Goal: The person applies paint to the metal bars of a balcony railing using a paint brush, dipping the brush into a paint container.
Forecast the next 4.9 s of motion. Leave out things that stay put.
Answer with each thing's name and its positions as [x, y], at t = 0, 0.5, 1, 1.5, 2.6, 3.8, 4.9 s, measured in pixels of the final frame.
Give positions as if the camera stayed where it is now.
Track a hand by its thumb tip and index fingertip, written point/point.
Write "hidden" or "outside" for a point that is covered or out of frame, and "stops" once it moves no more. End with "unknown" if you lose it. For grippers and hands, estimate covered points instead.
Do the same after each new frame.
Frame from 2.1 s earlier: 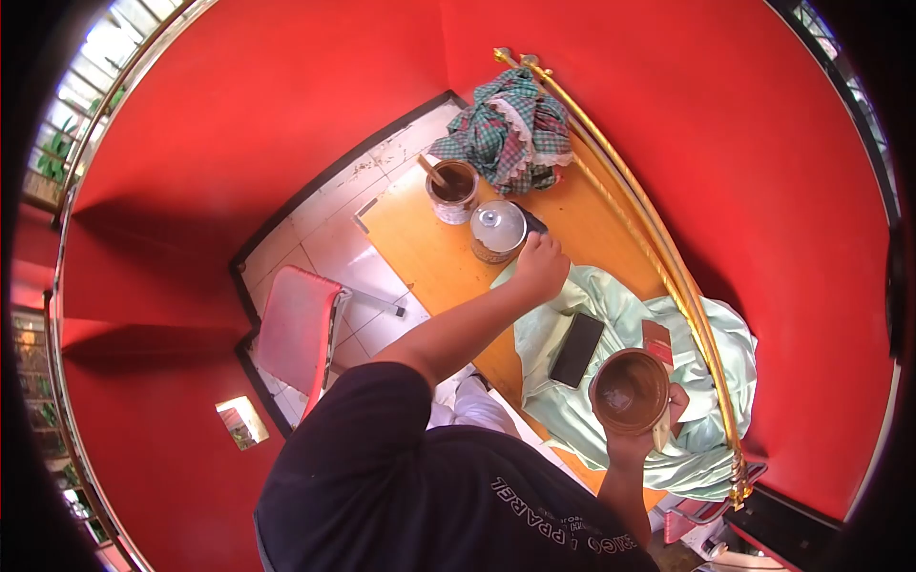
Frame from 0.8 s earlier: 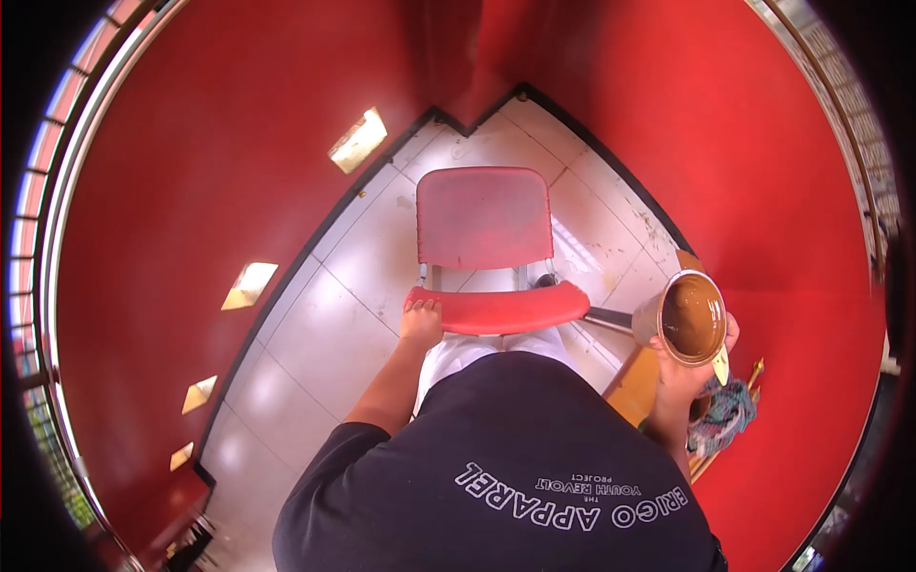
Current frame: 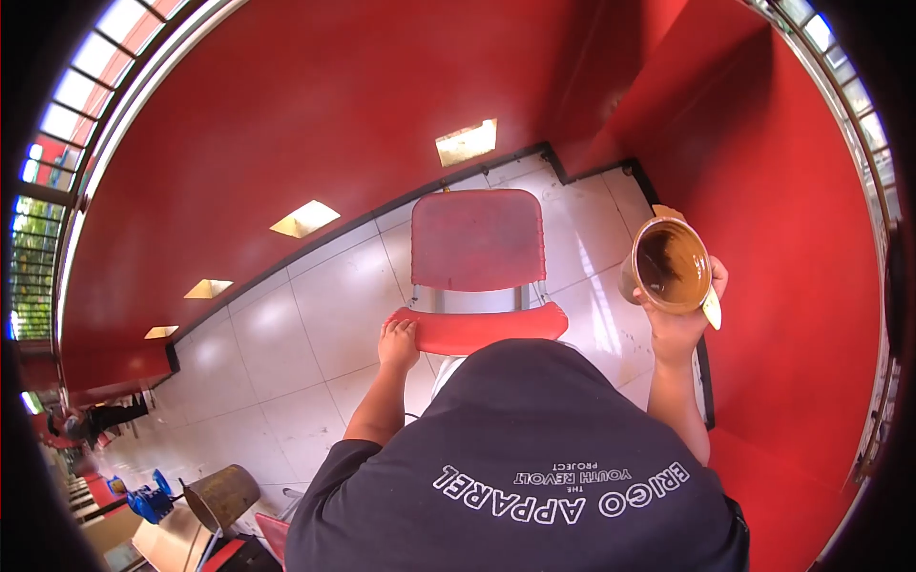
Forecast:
red padded chair: [478, 272] [498, 228] [517, 215] [520, 220] [574, 207] [543, 214] [540, 225]
plastic cup of brown paint: [667, 267] [679, 180] [755, 136] [753, 123] [710, 102] [673, 46] [640, 39]
paint brush with cream handle: [698, 275] [701, 170] [761, 120] [756, 109] [707, 81] [672, 24] [638, 16]
left hand: [410, 340]/[414, 323] [441, 339]/[433, 315] [582, 275]/[548, 277] [572, 279]/[558, 278] [585, 295]/[570, 322] [577, 285]/[556, 318] [592, 292]/[559, 321]
right hand: [632, 289]/[697, 259] [661, 201]/[701, 175] [750, 144]/[763, 126] [748, 137]/[760, 114] [711, 115]/[714, 88] [682, 66]/[676, 30] [648, 55]/[643, 22]

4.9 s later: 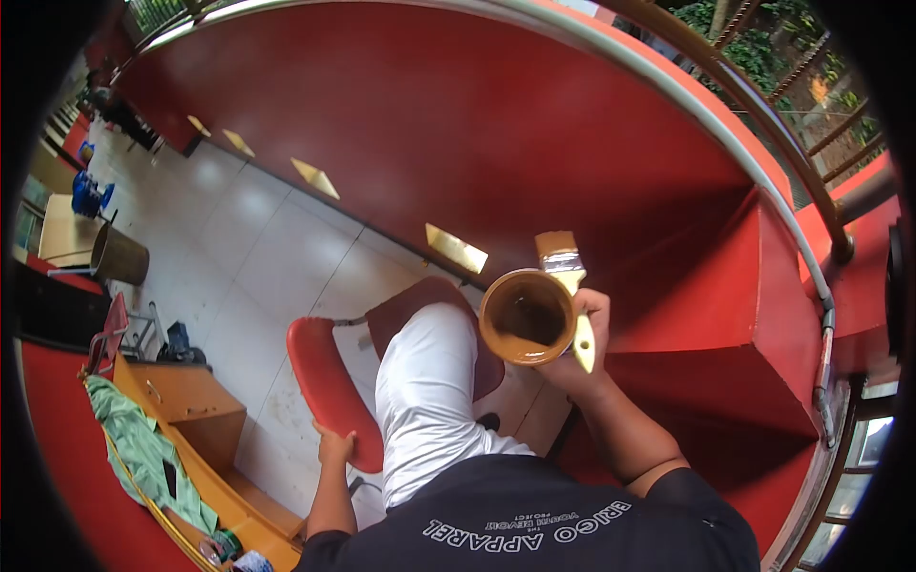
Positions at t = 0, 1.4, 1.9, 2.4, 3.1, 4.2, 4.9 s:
red padded chair: [375, 357] [596, 311] stops

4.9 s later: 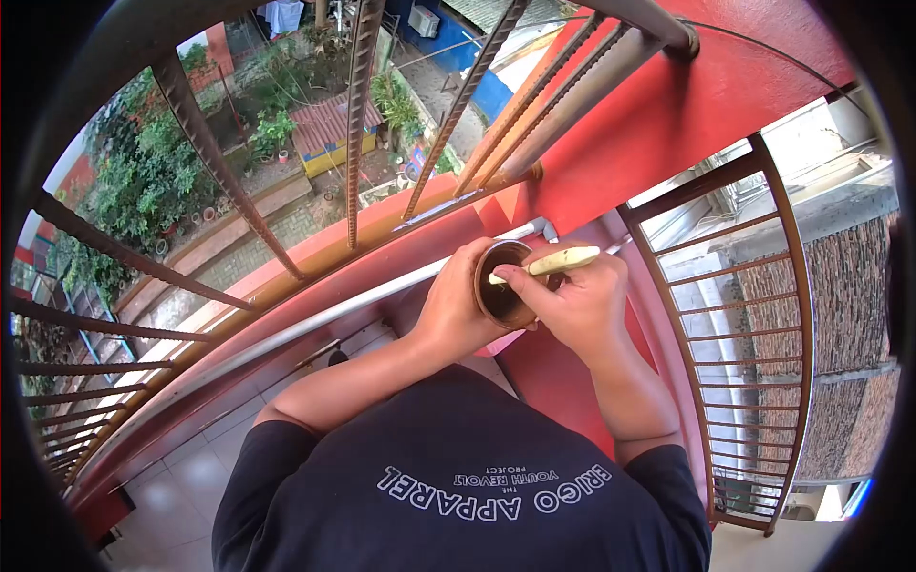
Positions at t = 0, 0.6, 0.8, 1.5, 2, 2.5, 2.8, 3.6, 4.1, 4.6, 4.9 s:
plastic cup of brown paint: [508, 283] [505, 285] [505, 292] [506, 285] [478, 285] [421, 321] [407, 325] [398, 326] [408, 329] [389, 332] [388, 337]
paint brush with cream handle: [541, 266] [580, 265] [571, 294] [639, 289] [618, 225] [560, 220] [600, 184] [543, 220] [565, 204] [570, 203] [557, 213]
left hand: [534, 321]/[502, 244] [531, 328]/[502, 252] [527, 331]/[501, 257] [532, 328]/[494, 244] [518, 330]/[480, 256] [465, 355]/[406, 291] [451, 359]/[394, 295] [444, 359]/[389, 288] [453, 363]/[404, 298] [431, 364]/[387, 296] [431, 373]/[375, 291]
right hand: [511, 270]/[534, 261] [569, 260]/[585, 257] [561, 295]/[581, 280] [656, 287]/[660, 280] [634, 239]/[630, 237] [565, 220]/[568, 220] [601, 192]/[601, 193] [547, 214]/[549, 217] [567, 197]/[570, 199] [571, 203]/[575, 204] [556, 210]/[560, 211]

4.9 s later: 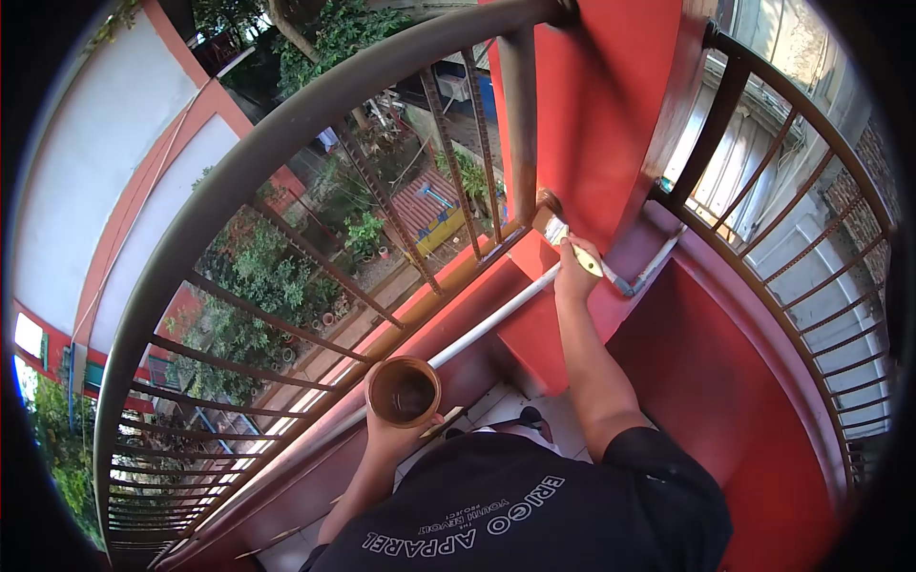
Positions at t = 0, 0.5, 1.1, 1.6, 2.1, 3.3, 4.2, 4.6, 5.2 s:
plastic cup of brown paint: [404, 393] [412, 394] [420, 396] [422, 398] [424, 394] [433, 392] [450, 400] [456, 398] [440, 403]
paint brush with cream handle: [565, 239] [538, 261] [536, 263] [522, 249] [520, 233] [539, 202] [554, 229] [579, 177] [582, 199]
left hand: [444, 418]/[390, 361] [450, 417]/[398, 362] [453, 414]/[395, 366] [457, 419]/[399, 368] [457, 416]/[406, 367] [466, 419]/[414, 364] [488, 422]/[430, 371] [494, 421]/[439, 370] [478, 427]/[434, 375]
right hand: [563, 237]/[567, 236] [544, 267]/[536, 262] [542, 272]/[534, 267] [526, 242]/[517, 241] [516, 238]/[509, 233] [550, 209]/[537, 209] [562, 230]/[558, 231] [587, 180]/[593, 179] [587, 198]/[591, 200]

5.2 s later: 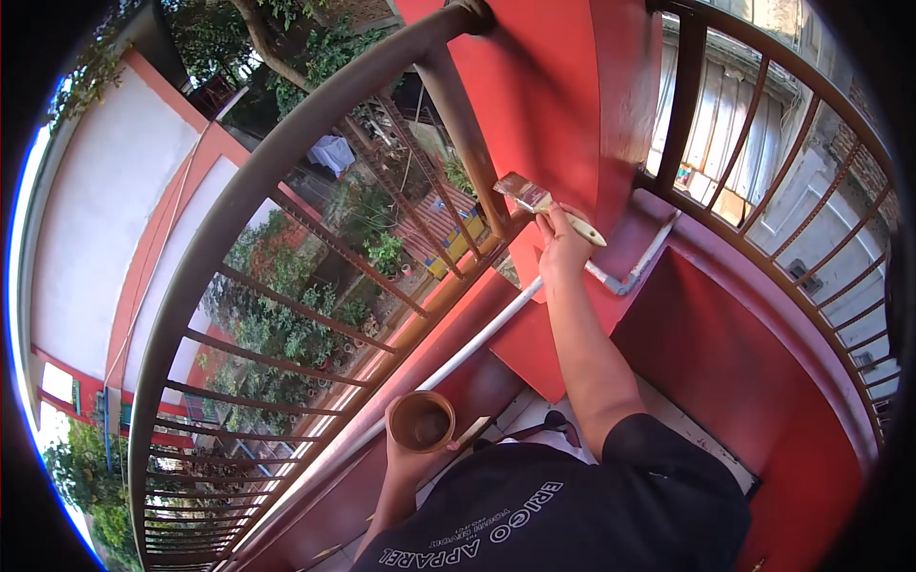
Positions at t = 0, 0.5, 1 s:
paint brush with cream handle: [545, 206] [521, 180] [543, 229]
left hand: [457, 445]/[415, 397] [453, 446]/[409, 395] [437, 443]/[397, 395]
right hand: [550, 203]/[556, 205] [521, 178]/[524, 180] [542, 229]/[548, 228]

